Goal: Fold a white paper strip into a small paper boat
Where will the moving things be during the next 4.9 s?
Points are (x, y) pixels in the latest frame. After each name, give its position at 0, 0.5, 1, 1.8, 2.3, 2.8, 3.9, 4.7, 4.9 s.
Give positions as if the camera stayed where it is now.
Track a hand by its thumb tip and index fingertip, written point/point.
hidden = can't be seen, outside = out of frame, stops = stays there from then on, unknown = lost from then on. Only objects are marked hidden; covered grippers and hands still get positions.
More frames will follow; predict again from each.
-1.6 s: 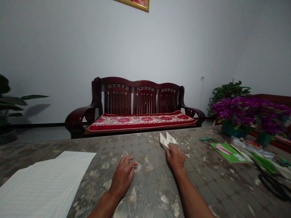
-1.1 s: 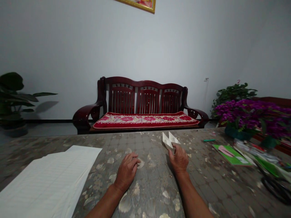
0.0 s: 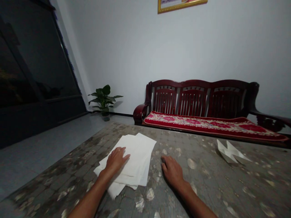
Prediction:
white lined paper sheet: (130, 156) (130, 156) (167, 154) (177, 160) (176, 162) (181, 163) (182, 170) stops
left hand: (127, 154)/(125, 149) (127, 154)/(127, 149) (154, 167)/(149, 151) (136, 166)/(140, 156) (159, 170)/(168, 169) (168, 165)/(169, 168) (164, 167)/(161, 169) (162, 165)/(160, 158) (162, 166)/(161, 158)
right hand: (165, 163)/(162, 159) (159, 166)/(156, 159) (178, 166)/(172, 161) (190, 174)/(184, 171) (191, 182)/(183, 166) (203, 171)/(198, 169) (209, 176)/(211, 180) (206, 172)/(203, 159) (207, 173)/(202, 162)

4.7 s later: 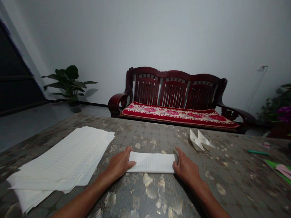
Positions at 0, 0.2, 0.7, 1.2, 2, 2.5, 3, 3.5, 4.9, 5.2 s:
left hand: (132, 162)/(132, 154) (132, 162)/(132, 154) (130, 158)/(132, 151) (130, 157)/(134, 151) (131, 156)/(134, 154) (131, 156)/(133, 155) (131, 156)/(133, 156) (137, 161)/(139, 162) (149, 166)/(153, 156) (148, 167)/(153, 157)
right hand: (177, 163)/(176, 150) (177, 163)/(174, 153) (172, 165)/(166, 161) (169, 164)/(165, 161) (166, 165)/(162, 159) (166, 166)/(162, 158) (166, 165)/(164, 158) (167, 166)/(164, 157) (150, 157)/(151, 147) (151, 150)/(155, 144)

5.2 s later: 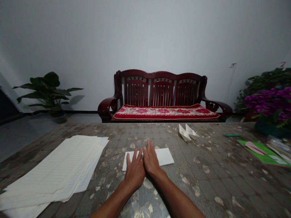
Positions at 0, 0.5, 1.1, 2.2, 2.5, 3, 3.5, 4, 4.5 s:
white lined paper sheet: (149, 159) (147, 159) (153, 158) (150, 158) (146, 159) (147, 158) (148, 159) (146, 164) (149, 160)
left hand: (144, 163)/(148, 154) (140, 163)/(140, 152) (143, 156)/(140, 147) (132, 156)/(132, 147) (132, 157)/(132, 148) (129, 158)/(129, 148) (132, 158)/(132, 145) (132, 158)/(135, 153) (138, 157)/(139, 148)
right hand: (145, 148)/(148, 141) (151, 155)/(155, 146) (161, 154)/(164, 145) (137, 157)/(140, 146) (141, 157)/(143, 147) (163, 153)/(164, 143) (166, 160)/(162, 146) (165, 154)/(160, 146) (167, 144)/(166, 140)

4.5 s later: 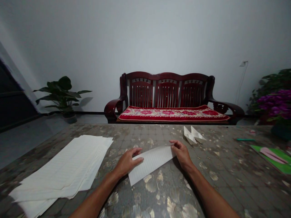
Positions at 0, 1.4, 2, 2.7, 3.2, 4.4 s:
white lined paper sheet: (151, 162) (164, 164) (159, 167) (157, 151) (157, 152) (158, 158)
left hand: (141, 159)/(142, 150) (150, 164)/(156, 160) (145, 162)/(151, 161) (145, 157)/(145, 160) (145, 155)/(140, 161) (143, 159)/(141, 163)
right hand: (171, 146)/(169, 142) (168, 155)/(167, 153) (172, 162)/(167, 160) (169, 158)/(167, 160) (172, 156)/(171, 145) (174, 160)/(168, 155)

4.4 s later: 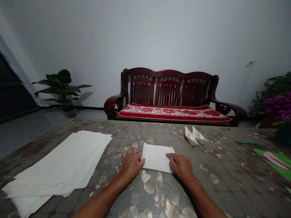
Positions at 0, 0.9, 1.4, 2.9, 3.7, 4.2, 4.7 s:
white lined paper sheet: (158, 158) (155, 150) (156, 155) (154, 139) (158, 153) (157, 152) (155, 157)
left hand: (142, 158)/(140, 162) (141, 156)/(140, 160) (142, 159)/(145, 146) (149, 144)/(151, 145) (143, 157)/(141, 161) (142, 157)/(141, 160) (140, 157)/(140, 158)
right hand: (174, 160)/(168, 155) (171, 150)/(166, 141) (171, 159)/(166, 153) (176, 145)/(179, 137) (171, 155)/(172, 144) (171, 154)/(171, 153) (170, 158)/(168, 153)

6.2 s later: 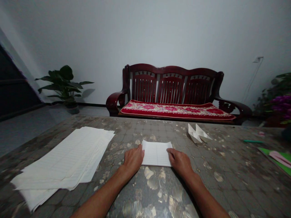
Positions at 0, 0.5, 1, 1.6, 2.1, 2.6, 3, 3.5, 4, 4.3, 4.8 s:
left hand: (142, 151)/(140, 150) (142, 151)/(140, 150) (141, 152)/(142, 146) (146, 151)/(147, 154) (155, 153)/(151, 150) (158, 156)/(155, 150) (159, 157)/(156, 148) (158, 158)/(158, 149) (159, 159)/(157, 148) (161, 161)/(158, 148) (158, 160)/(157, 148)
right hand: (171, 154)/(167, 151) (170, 154)/(167, 152) (170, 154)/(167, 152) (170, 154)/(167, 154) (170, 154)/(167, 154) (170, 154)/(167, 152) (170, 155)/(167, 153) (170, 156)/(167, 152) (170, 155)/(167, 151) (172, 155)/(169, 152) (159, 148)/(159, 141)

